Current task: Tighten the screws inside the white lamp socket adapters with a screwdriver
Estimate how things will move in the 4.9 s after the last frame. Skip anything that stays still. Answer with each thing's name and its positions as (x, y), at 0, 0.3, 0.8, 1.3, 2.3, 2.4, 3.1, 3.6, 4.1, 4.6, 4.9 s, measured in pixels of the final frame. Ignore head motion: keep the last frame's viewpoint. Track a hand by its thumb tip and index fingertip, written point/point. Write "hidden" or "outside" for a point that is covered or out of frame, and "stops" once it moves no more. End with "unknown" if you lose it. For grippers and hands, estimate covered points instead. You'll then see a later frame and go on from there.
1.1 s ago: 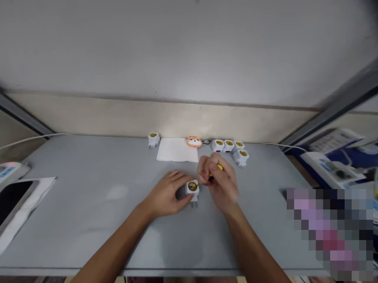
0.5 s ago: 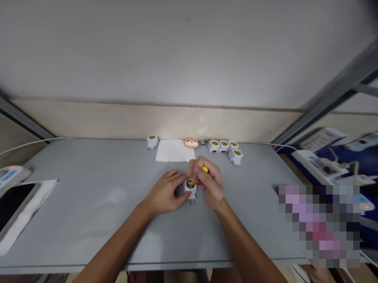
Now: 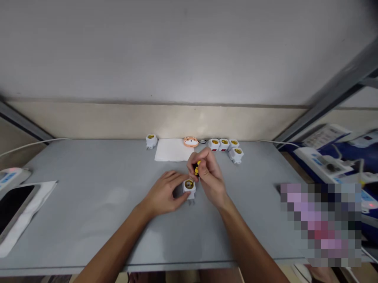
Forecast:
black and yellow screwdriver: (197, 171) (196, 172) (197, 171) (197, 171) (190, 164) (191, 164) (192, 166) (190, 167) (193, 167) (192, 163) (191, 169)
right hand: (200, 160)/(199, 167) (201, 161)/(198, 168) (202, 158)/(201, 167) (201, 159)/(201, 167) (191, 145)/(189, 152) (191, 147)/(188, 154) (194, 147)/(191, 158) (191, 149)/(187, 160) (196, 145)/(192, 160) (198, 142)/(187, 156) (189, 150)/(189, 154)

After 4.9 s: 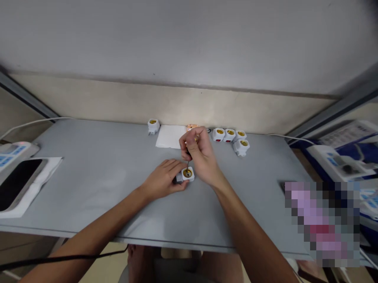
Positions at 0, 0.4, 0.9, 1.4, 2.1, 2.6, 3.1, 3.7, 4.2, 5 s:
black and yellow screwdriver: (190, 155) (188, 156) (186, 149) (182, 150) (185, 153) (183, 155) (193, 150) (206, 143) (210, 144) (216, 144)
right hand: (188, 134)/(189, 139) (188, 132)/(183, 138) (183, 140)/(181, 142) (180, 138)/(176, 142) (184, 134)/(182, 143) (178, 141)/(180, 144) (192, 132)/(188, 140) (215, 122)/(211, 130) (222, 120)/(217, 129) (233, 121)/(230, 128)

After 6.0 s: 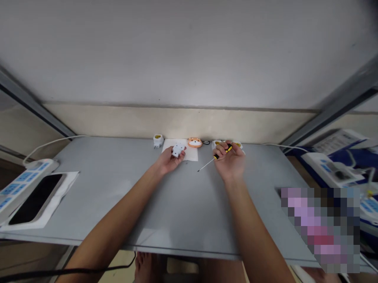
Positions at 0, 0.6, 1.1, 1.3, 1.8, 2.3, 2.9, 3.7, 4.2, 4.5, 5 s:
white lamp socket adapter: (178, 149) (177, 163) (174, 169) (173, 171) (178, 162) (192, 153) (201, 148) (220, 145) stops
black and yellow screwdriver: (217, 156) (214, 159) (195, 167) (198, 167) (202, 176) (207, 169) (210, 168) (220, 165) stops
brass threaded socket ring: hidden hidden hidden hidden hidden (174, 162) (177, 153) stops
left hand: (178, 149)/(182, 143) (177, 159)/(181, 154) (174, 165)/(179, 161) (175, 168)/(178, 165) (176, 154)/(180, 153) (178, 156)/(181, 153) (177, 159)/(176, 147) (168, 169)/(166, 170) (167, 163)/(166, 164) (170, 154)/(170, 156) (186, 167)/(187, 169)
right hand: (229, 142)/(232, 145) (226, 141)/(228, 144) (186, 154)/(191, 155) (189, 152)/(195, 154) (184, 156)/(186, 155) (195, 150)/(198, 150) (205, 146)/(201, 145) (223, 143)/(218, 144) stops

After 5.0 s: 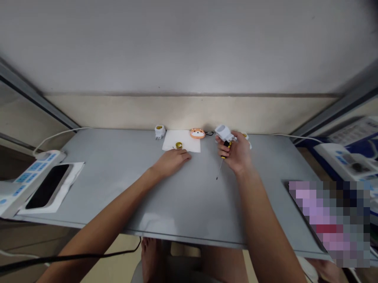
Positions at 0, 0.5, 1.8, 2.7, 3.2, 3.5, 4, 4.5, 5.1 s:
white lamp socket adapter: (224, 133) (218, 133) (182, 163) (180, 168) stops
black and yellow screwdriver: (223, 156) (221, 157) (216, 154) (217, 162) (212, 164) (203, 168) (195, 164) (194, 147) (201, 163)
brass threaded socket ring: (179, 145) (179, 145) (179, 145) (179, 145) (179, 145) (179, 145) (179, 145) (178, 145) (186, 161)
left hand: (188, 158)/(189, 161) (178, 149)/(180, 152) (182, 167)/(185, 156) (161, 156)/(164, 159) (196, 180)/(209, 171) (184, 197)/(190, 184) (163, 160)/(161, 159) (168, 162)/(171, 165) (186, 172)/(187, 160)
right hand: (229, 132)/(224, 133) (224, 132)/(219, 133) (214, 135)/(213, 133) (204, 145)/(200, 144) (209, 149)/(201, 148) (197, 157)/(192, 158) (187, 158)/(180, 162) (176, 146)/(179, 142) (188, 163)/(181, 158)

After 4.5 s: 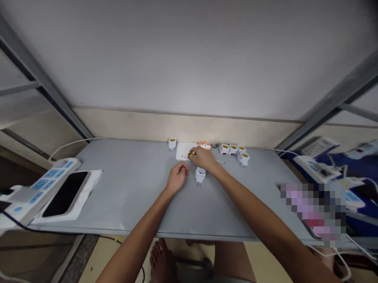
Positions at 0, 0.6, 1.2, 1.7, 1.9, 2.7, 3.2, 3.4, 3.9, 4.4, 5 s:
black and yellow screwdriver: (204, 157) (217, 169) (216, 171) (216, 172) (218, 173) (215, 174) (215, 174) (222, 168) (225, 158) (203, 160) (204, 159)
brass threaded socket ring: (190, 155) (204, 167) (204, 171) (203, 172) (203, 172) (202, 172) (203, 172) (203, 174) stops
left hand: (185, 169)/(188, 172) (201, 178)/(201, 168) (202, 179)/(199, 172) (203, 179)/(199, 173) (203, 180)/(198, 174) (201, 179)/(199, 174) (201, 180)/(198, 175) (202, 180)/(199, 175) (202, 181)/(200, 174) (190, 170)/(187, 181) (192, 174)/(187, 185)
right hand: (189, 155)/(190, 153) (205, 169)/(199, 164) (206, 173)/(199, 171) (207, 175)/(203, 174) (209, 175)/(205, 175) (209, 177)/(203, 176) (210, 178)/(203, 177) (214, 166)/(208, 165) (236, 144)/(227, 155) (207, 160)/(202, 160) (208, 158)/(202, 159)

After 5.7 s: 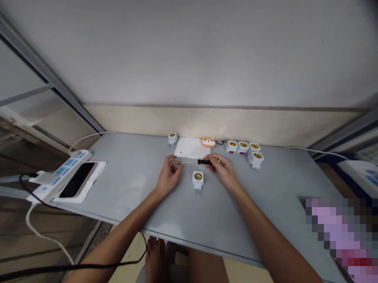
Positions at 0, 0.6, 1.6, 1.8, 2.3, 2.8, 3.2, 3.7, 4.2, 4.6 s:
black and yellow screwdriver: (202, 162) (203, 162) (205, 163) (206, 163) (206, 163) (207, 164) (206, 166) (211, 160) (212, 164) (210, 165)
tiny dark screw: (179, 163) (181, 164) (185, 168) (185, 167) (186, 168) (188, 170) (187, 171) (192, 170) (200, 175) (199, 176)
left hand: (182, 165)/(176, 158) (180, 166)/(177, 158) (183, 168)/(182, 163) (183, 169)/(183, 163) (183, 169)/(184, 163) (184, 172)/(187, 170) (184, 172)/(187, 171) (190, 177)/(188, 163) (196, 184)/(199, 171) (196, 184)/(200, 171)
right hand: (208, 155)/(204, 160) (210, 156)/(206, 160) (212, 155)/(208, 161) (213, 154)/(209, 160) (213, 155)/(209, 161) (213, 155)/(211, 161) (211, 156)/(209, 161) (219, 152)/(219, 151) (213, 158)/(214, 155) (211, 160)/(211, 158)

